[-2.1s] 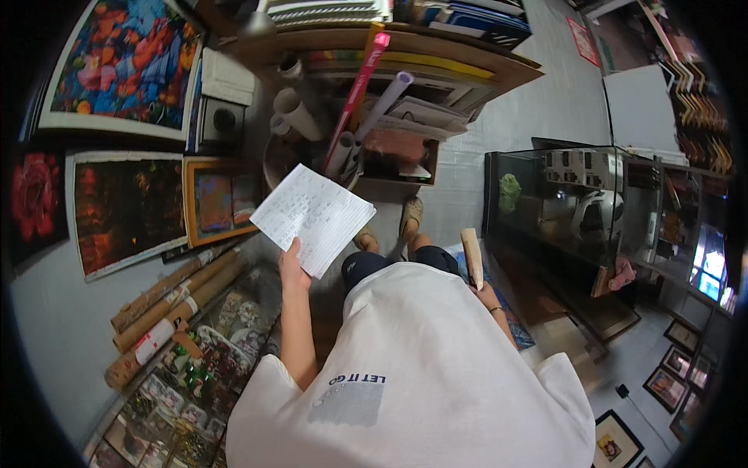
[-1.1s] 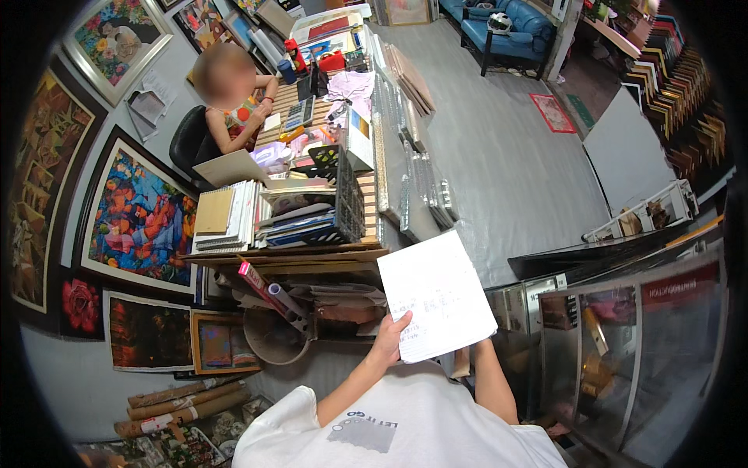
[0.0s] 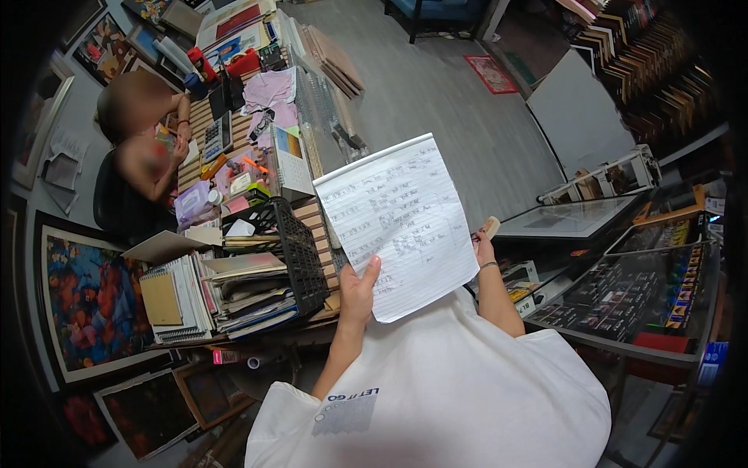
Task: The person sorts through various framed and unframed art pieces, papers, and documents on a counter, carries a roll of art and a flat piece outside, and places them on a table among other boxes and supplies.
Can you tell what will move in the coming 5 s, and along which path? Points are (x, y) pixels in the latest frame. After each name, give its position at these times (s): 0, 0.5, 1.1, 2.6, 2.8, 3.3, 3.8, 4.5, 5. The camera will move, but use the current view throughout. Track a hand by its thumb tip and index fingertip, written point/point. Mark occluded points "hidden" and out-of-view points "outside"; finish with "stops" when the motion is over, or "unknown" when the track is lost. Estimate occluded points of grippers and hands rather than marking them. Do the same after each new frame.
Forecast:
white lined notepad with handwriting: (397, 227) (378, 211) (381, 179) (442, 46) (429, 23) outside outside outside outside
brown paper roll of art: (487, 230) (481, 247) (486, 249) (524, 150) (511, 126) (479, 53) outside outside (265, 8)
left hand: (375, 258)/(380, 245) (365, 232)/(363, 224) (371, 189)/(367, 188) (437, 53)/(436, 56) (425, 28)/(424, 32) (395, 2)/(395, 4) outside outside outside
right hand: (478, 229)/(473, 232) (488, 231)/(485, 237) (492, 238)/(488, 240) (518, 154)/(522, 157) (502, 132)/(505, 135) (476, 60)/(479, 62) outside outside (268, 10)/(263, 9)

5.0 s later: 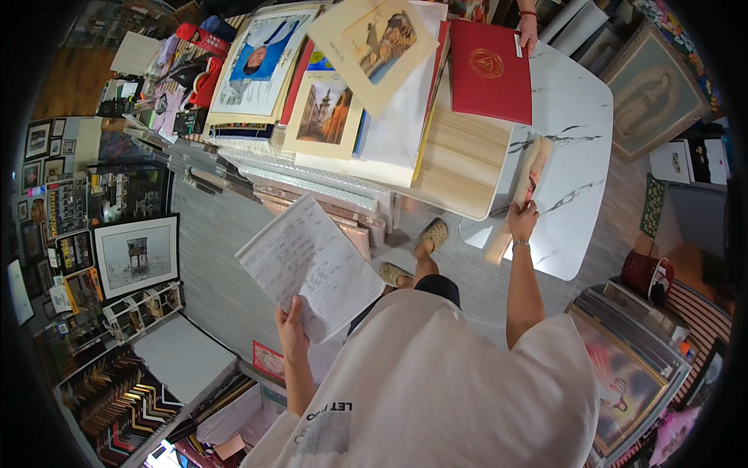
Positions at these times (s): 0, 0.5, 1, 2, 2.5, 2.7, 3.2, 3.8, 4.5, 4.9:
white lined notepad with handwriting: (310, 268) (394, 256) (473, 198) (470, 177) stops
large white sheet in clear plastic: (400, 111) (400, 111) (400, 111) (403, 103) (393, 120) (393, 120) (393, 111) (385, 106) (380, 107) (370, 103)
large cream mat board: (362, 171) (362, 171) (362, 171) (362, 171) (362, 171) (362, 171) (362, 171) (362, 171) (354, 170) (344, 177)
left hand: (295, 298)/(296, 290) (365, 280)/(371, 274) (423, 208)/(405, 187) (399, 151)/(391, 131) (382, 180)/(384, 150) (387, 174)/(392, 142) (376, 150)/(384, 133) (382, 149)/(386, 134) (335, 173)/(338, 170) (342, 180)/(347, 177)
right hand: (513, 204)/(533, 201) (465, 253)/(450, 239) (497, 213)/(502, 204) (478, 196)/(479, 182) (412, 188)/(409, 183) (410, 190)/(407, 184) (417, 177)/(417, 165) (415, 165)/(413, 156) (393, 184)/(398, 173) (426, 194)/(433, 178)

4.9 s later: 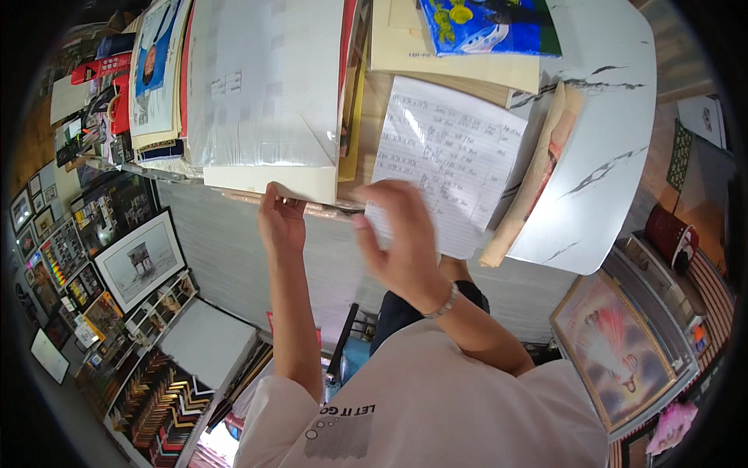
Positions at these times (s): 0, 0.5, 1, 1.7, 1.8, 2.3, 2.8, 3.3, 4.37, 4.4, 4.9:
large white sheet in clear plastic: (269, 76) (263, 73) (249, 75) (249, 75) (249, 75) (254, 73) (258, 70) (255, 72) (263, 60) stops
large cream mat board: (271, 179) (271, 184) (271, 188) (271, 188) (271, 188) (309, 197) (251, 198) (244, 201) (258, 188) (260, 189) (266, 180)
strip of clear plastic: hidden (447, 92) (478, 185) (416, 218) (408, 224) (346, 234) hidden hidden hidden hidden hidden
left hand: (268, 186)/(276, 177) (266, 184)/(273, 178) (284, 216)/(284, 209) (406, 253)/(392, 223) (399, 251)/(383, 219) (264, 223)/(282, 209) (254, 193)/(272, 177) (254, 192)/(269, 174) (268, 183)/(290, 170) (271, 183)/(295, 170) (291, 170)/(322, 174)
right hand: (360, 219)/(370, 188) (432, 145)/(441, 123) (517, 209)/(493, 208) (437, 220)/(435, 192) (438, 205)/(439, 195) (489, 160)/(476, 152) (467, 135)/(455, 124) (485, 145)/(470, 132) (380, 51)/(377, 41) (378, 46)/(376, 35) (376, 46)/(386, 47)

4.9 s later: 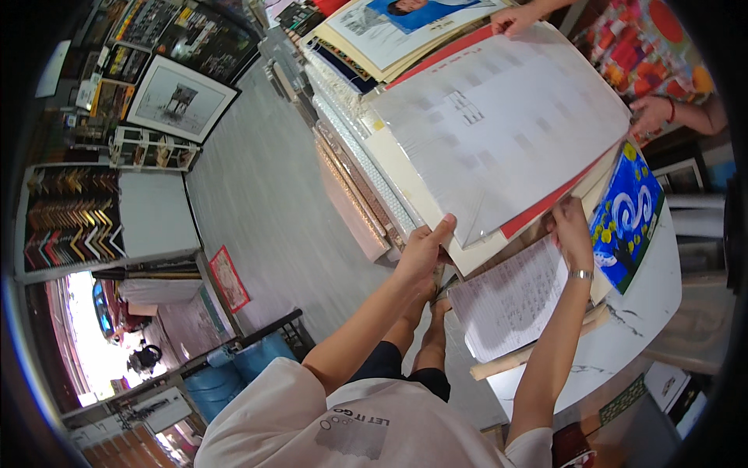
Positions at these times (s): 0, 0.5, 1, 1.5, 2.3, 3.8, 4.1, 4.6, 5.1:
large white sheet in clear plastic: (505, 131) (487, 131) (445, 136) stops
navy floral rug with white fringe: (341, 64) (341, 64) (341, 64) (341, 64) (362, 51) (368, 37) (356, 65) stops
stack of prints topped by a blue portrait: (403, 21) (403, 21) (403, 21) (403, 21) (395, 11) (392, 13) (380, 21) (380, 21) (370, 12)
left hand: (450, 215)/(456, 235) (453, 224)/(453, 223) (383, 286)/(389, 283) (328, 332)/(334, 333) (335, 320)/(343, 324) (394, 99)/(380, 78) (390, 98)/(382, 91) (388, 96)/(379, 92) (389, 96)/(380, 85)
right hand: (553, 199)/(553, 203) (537, 294)/(535, 291) (483, 247)/(482, 244) (385, 68)/(372, 54) (397, 44)/(406, 39) (394, 38)/(402, 38) (384, 92)/(391, 82) (382, 107)/(403, 91) (407, 91)/(407, 87)

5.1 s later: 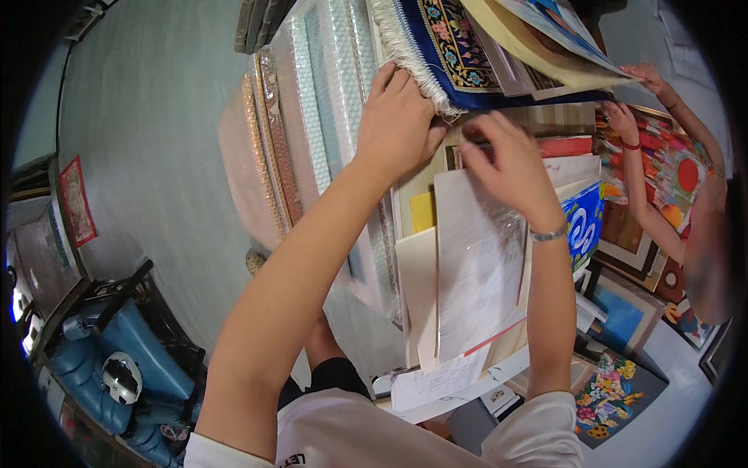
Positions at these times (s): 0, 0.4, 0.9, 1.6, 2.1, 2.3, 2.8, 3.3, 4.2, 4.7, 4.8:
navy floral rug with white fringe: (450, 49) (462, 38) (464, 38) (465, 41) (474, 36) (467, 41) (448, 49) (419, 53) (479, 124) stops
stack of prints topped by a blue portrait: (549, 35) (566, 33) (571, 32) (565, 39) (567, 64) (557, 63) (541, 70) stops
Chinese crane painting in plastic sleeve: hidden hidden hidden hidden hidden hidden hidden (440, 169) (379, 260) (302, 267) (282, 261)
left hand: (440, 127)/(439, 100) (434, 128)/(446, 93) (425, 125)/(439, 92) (429, 140)/(446, 113) (432, 130)/(427, 119) (427, 127)/(421, 119) (431, 123)/(423, 117) (416, 117)/(415, 105) (345, 291)/(341, 271) (261, 293)/(259, 280) (247, 296)/(244, 281)
right hand: (475, 151)/(473, 139) (543, 155)/(522, 134) (504, 131)/(508, 123) (493, 142)/(507, 135) (444, 156)/(453, 139) (444, 149)/(448, 137) (453, 150)/(456, 139) (475, 155)/(476, 155) (461, 359)/(459, 356) (393, 395)/(392, 392) (380, 398)/(381, 393)

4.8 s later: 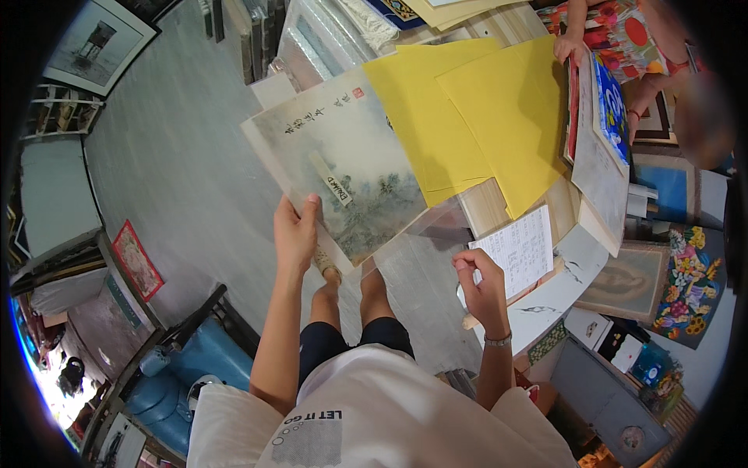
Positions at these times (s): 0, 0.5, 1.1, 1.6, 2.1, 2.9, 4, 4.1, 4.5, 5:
Chinese crane painting in plastic sleeve: (341, 166) (333, 163) (275, 207) (146, 306) (138, 321) (201, 270) (232, 246) (231, 247) (235, 246) (240, 247)
large yellow paper sheets: (471, 117) (477, 119) (511, 110) (537, 125) (585, 74) (543, 128) (534, 107) (529, 108) stops
left hand: (319, 196)/(314, 193) (322, 199)/(318, 196) (150, 286)/(140, 266) (96, 337)/(89, 316) (97, 323)/(94, 304) (144, 291)/(140, 273) (182, 269)/(179, 255) (181, 268)/(178, 255) (187, 270)/(185, 259) (193, 269)/(192, 260)
right hand: (461, 263)/(460, 259) (407, 162)/(407, 126) (446, 147)/(447, 138) (471, 192)/(472, 180) (679, 147)/(673, 126) (499, 199)/(506, 179) (497, 141)/(510, 132) (493, 135)/(501, 131) (487, 133)/(488, 132) (489, 166)/(492, 159)

